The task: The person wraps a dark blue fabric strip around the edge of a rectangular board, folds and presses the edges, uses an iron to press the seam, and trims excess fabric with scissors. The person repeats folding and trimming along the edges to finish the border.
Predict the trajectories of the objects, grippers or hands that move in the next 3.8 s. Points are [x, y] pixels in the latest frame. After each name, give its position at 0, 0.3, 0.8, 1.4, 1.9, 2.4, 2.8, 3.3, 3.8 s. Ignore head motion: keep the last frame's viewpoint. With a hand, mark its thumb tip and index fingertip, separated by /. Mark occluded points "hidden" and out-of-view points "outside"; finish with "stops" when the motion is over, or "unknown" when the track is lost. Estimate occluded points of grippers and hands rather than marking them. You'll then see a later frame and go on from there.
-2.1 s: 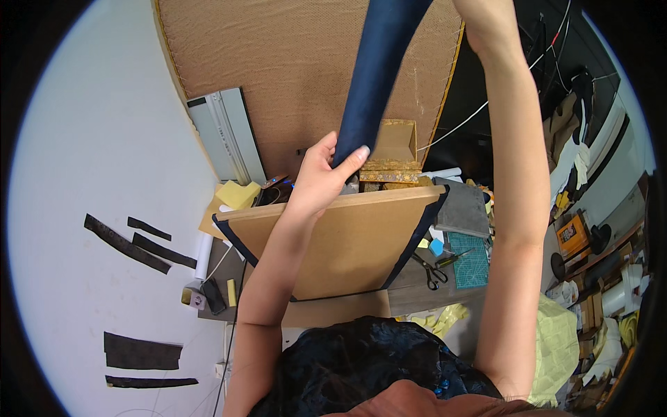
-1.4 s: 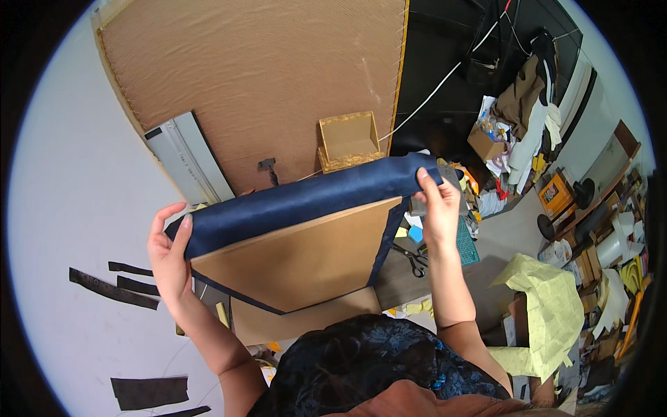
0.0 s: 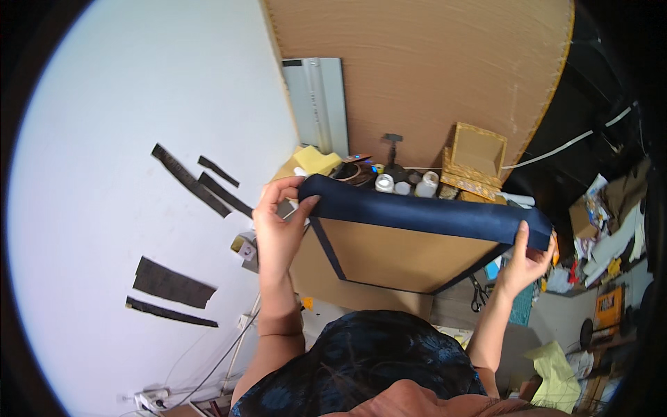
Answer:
dark blue fabric strip: [427, 215] [424, 215] [413, 206] [421, 206] [428, 206] [422, 206] [418, 208] [417, 203] [415, 197]
left hand: [315, 200]/[301, 183] [308, 189]/[303, 188] [294, 183]/[294, 191] [291, 184]/[279, 197] [278, 182]/[277, 193] [281, 183]/[277, 193] [284, 184]/[281, 192] [291, 183]/[274, 176] [313, 178]/[303, 171]
right hand: [526, 226]/[539, 226] [545, 231]/[541, 225] [534, 224]/[533, 218] [530, 224]/[533, 221] [531, 224]/[529, 230] [531, 223]/[529, 229] [532, 227]/[531, 230] [535, 222]/[546, 213] [538, 219]/[546, 212]

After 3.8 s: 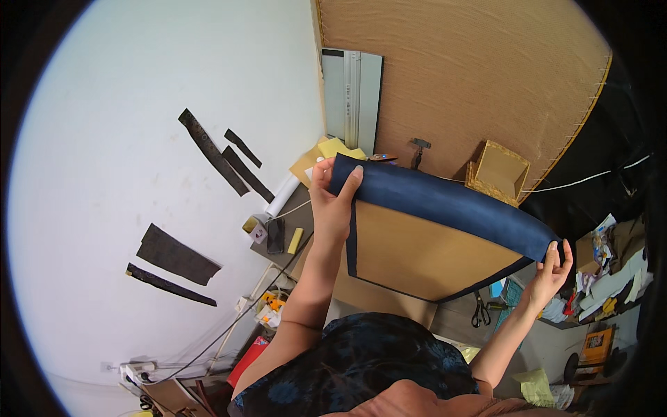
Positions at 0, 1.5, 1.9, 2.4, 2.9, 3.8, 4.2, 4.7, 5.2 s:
dark blue fabric strip: [450, 204] [425, 200] [423, 199] [435, 206] [431, 209] [429, 216] stops
left hand: [355, 168]/[345, 160] [324, 180]/[341, 169] [320, 179]/[340, 169] [346, 170]/[347, 172] [343, 178]/[340, 187] [364, 205]/[378, 220] [380, 203]/[382, 223] [381, 206]/[384, 226] [373, 206]/[376, 228]
right hand: [554, 244]/[562, 240] [366, 182]/[367, 168] [363, 176]/[364, 164] [390, 187]/[393, 175] [391, 187]/[402, 181] [405, 200]/[402, 193] [400, 198]/[404, 192] stops

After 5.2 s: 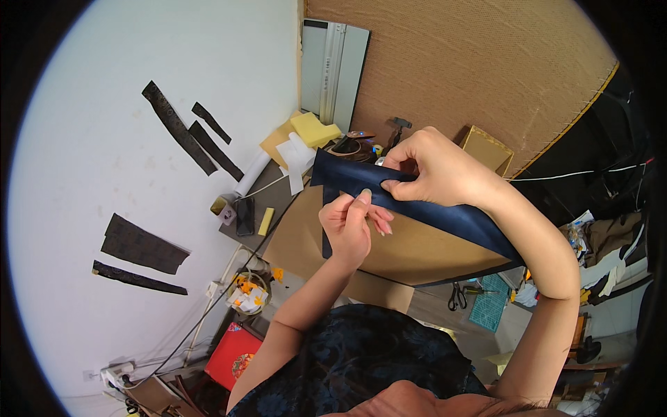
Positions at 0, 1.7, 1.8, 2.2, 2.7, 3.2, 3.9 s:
dark blue fabric strip: [421, 210] [433, 206] [434, 207] [432, 210] [451, 231] [453, 228] [445, 225]
left hand: [363, 193]/[365, 218] [305, 166]/[319, 150] [306, 167]/[320, 150] [302, 170]/[318, 148] [387, 200]/[404, 167] [392, 204]/[386, 190] [391, 201]/[389, 191]
right hand: [393, 187]/[403, 182] [420, 190]/[419, 186] [420, 190]/[420, 186] [423, 201]/[426, 186] [522, 255]/[533, 240] [542, 261]/[543, 261] [544, 262]/[544, 265]

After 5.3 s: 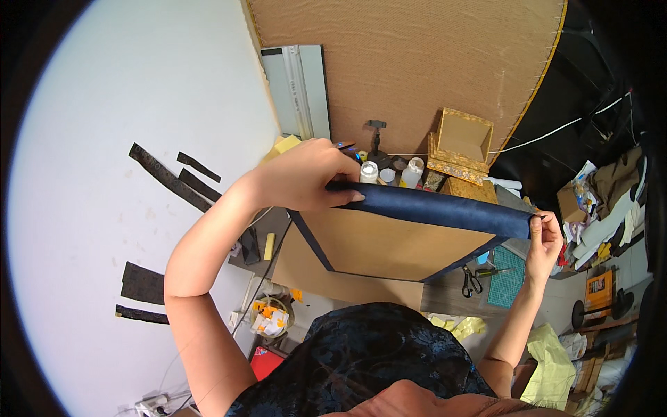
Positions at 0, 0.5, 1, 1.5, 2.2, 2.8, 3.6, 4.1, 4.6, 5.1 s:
dark blue fabric strip: [412, 205] [409, 203] [420, 198] [428, 205] [445, 190] [430, 187] [430, 184] [485, 96] [412, 185] [407, 189]
left hand: [352, 197]/[340, 190] [356, 194]/[347, 187] [403, 197]/[391, 188] [460, 205]/[448, 189] [383, 187]/[369, 186] [280, 166]/[281, 160] [278, 169]/[274, 172] [277, 167]/[273, 175] [283, 168]/[279, 167] [277, 169]/[272, 179]
right hand: [533, 216]/[534, 219] [532, 210]/[531, 212] [528, 206]/[527, 211] [524, 206]/[523, 210] [530, 187]/[526, 193] [531, 173]/[528, 180] [564, 164]/[563, 179] unknown

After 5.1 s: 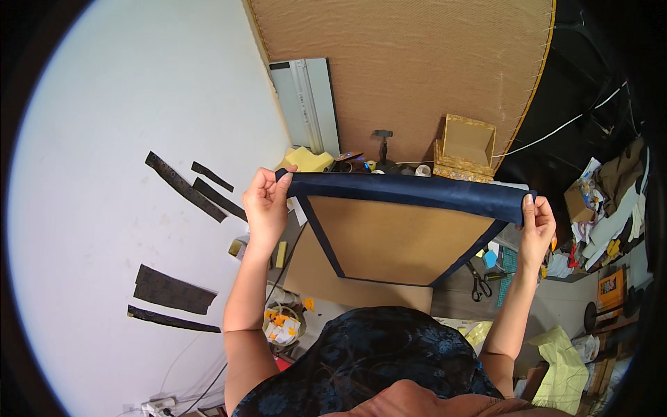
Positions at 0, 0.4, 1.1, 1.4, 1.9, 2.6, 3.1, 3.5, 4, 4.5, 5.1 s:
dark blue fabric strip: [409, 190] [405, 191] [415, 162] [406, 158] [402, 167] [403, 155] [405, 184] [405, 187] [408, 197] stops
left hand: [287, 175]/[283, 184] [283, 176]/[282, 180] [283, 156]/[290, 162] [278, 184]/[281, 153] [300, 193]/[294, 146] [285, 173]/[292, 156] [282, 182]/[281, 191] [280, 183]/[280, 188] [276, 189]/[282, 191] [278, 186]/[282, 189] [283, 190]/[282, 186]
right hand: [529, 196]/[525, 208] [528, 196]/[526, 207] [544, 154]/[545, 167] [533, 159]/[529, 168] [530, 158]/[526, 168] [533, 156]/[528, 165] [543, 178]/[540, 187] [542, 185]/[539, 195] [545, 201]/[543, 210] [537, 199]/[536, 209] [526, 203]/[531, 209]

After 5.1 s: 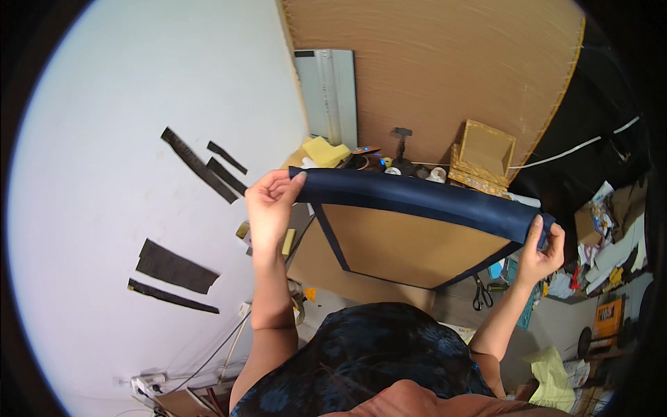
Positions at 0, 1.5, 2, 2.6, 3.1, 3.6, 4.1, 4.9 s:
left hand: [300, 177]/[299, 173] [289, 176]/[280, 179] [303, 175]/[298, 170] [292, 174]/[296, 174] [303, 175]/[302, 174] [304, 175]/[312, 168] [304, 181]/[309, 166] [303, 178]/[309, 163]
right hand: [539, 217]/[543, 224] [536, 218]/[534, 226] [533, 220]/[528, 228] [536, 224]/[535, 230] [542, 224]/[540, 231] [539, 222]/[542, 226] stops

